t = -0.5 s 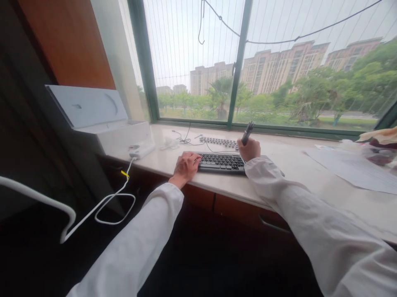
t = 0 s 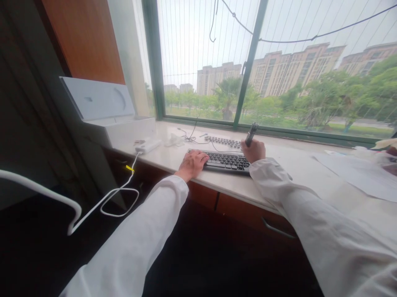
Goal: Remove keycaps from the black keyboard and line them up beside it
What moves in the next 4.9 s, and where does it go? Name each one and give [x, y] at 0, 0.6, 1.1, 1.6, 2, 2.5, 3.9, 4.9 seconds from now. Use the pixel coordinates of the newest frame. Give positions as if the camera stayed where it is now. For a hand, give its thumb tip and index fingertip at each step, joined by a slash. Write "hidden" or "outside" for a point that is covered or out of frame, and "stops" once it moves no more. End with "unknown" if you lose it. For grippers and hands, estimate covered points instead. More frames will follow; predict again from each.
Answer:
dark gray pen-shaped prying tool: [251, 136] [251, 138] [251, 137] [251, 137] [251, 138] [247, 138] [233, 142] [224, 141]
left hand: [208, 158]/[208, 160] [208, 158]/[207, 161] [207, 158]/[207, 161] [207, 158]/[207, 161] [207, 158]/[207, 161] [208, 156]/[208, 159] [212, 161]/[218, 162] [211, 161]/[217, 161]
right hand: [243, 141]/[244, 147] [244, 143]/[245, 147] [246, 143]/[246, 148] [244, 143]/[245, 148] [244, 144]/[245, 148] [239, 144]/[239, 148] [223, 151]/[225, 160] [219, 149]/[221, 155]

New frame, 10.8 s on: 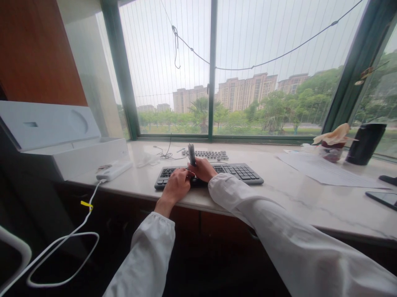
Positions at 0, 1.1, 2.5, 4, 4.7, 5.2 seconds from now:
dark gray pen-shaped prying tool: [192, 156] [194, 156] [191, 157] [207, 148] [198, 153] [232, 140]
left hand: [188, 177]/[194, 176] [189, 176]/[194, 177] [191, 176]/[192, 177] [193, 175]/[191, 175] [190, 170]/[188, 166] [192, 166]/[190, 163]
right hand: [190, 165]/[191, 169] [191, 166]/[194, 170] [189, 165]/[190, 166] [200, 154]/[201, 160] [189, 165]/[192, 172] [222, 142]/[218, 148]

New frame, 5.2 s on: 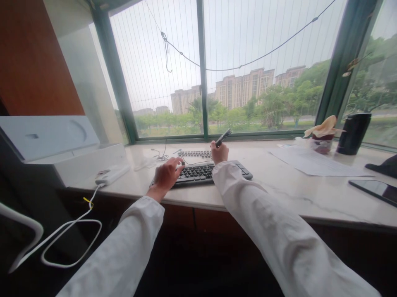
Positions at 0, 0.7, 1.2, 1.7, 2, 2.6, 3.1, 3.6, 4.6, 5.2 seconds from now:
dark gray pen-shaped prying tool: [221, 139] [215, 142] [213, 141] [212, 142] [212, 142] [212, 143] [212, 142] [212, 143] [212, 146] [197, 150]
small black keycap: [183, 163] [194, 153] hidden hidden hidden hidden hidden hidden hidden hidden
left hand: [184, 166]/[183, 163] [197, 155]/[195, 154] [201, 157]/[199, 155] [201, 157]/[200, 155] [201, 157]/[199, 155] [201, 156]/[200, 155] [200, 156]/[200, 154] [200, 156]/[200, 154] [181, 156]/[180, 156] [179, 175]/[183, 175]
right hand: [213, 141]/[209, 147] [213, 146]/[215, 150] [212, 147]/[213, 150] [212, 148]/[213, 151] [212, 148]/[213, 151] [211, 148]/[212, 151] [211, 149]/[212, 151] [211, 149]/[212, 151] [210, 146]/[212, 151] [187, 156]/[191, 166]

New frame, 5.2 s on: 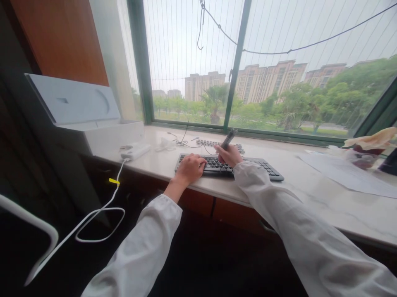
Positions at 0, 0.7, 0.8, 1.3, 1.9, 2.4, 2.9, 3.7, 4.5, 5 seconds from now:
dark gray pen-shaped prying tool: [228, 141] [218, 144] [218, 143] [216, 143] [214, 144] [216, 143] [213, 143] [208, 144] [212, 143] [213, 144]
right hand: [216, 145]/[217, 156] [211, 153]/[213, 162] [211, 153]/[213, 161] [211, 153]/[211, 160] [208, 152]/[210, 160] [210, 152]/[212, 161] [207, 152]/[210, 160] stops

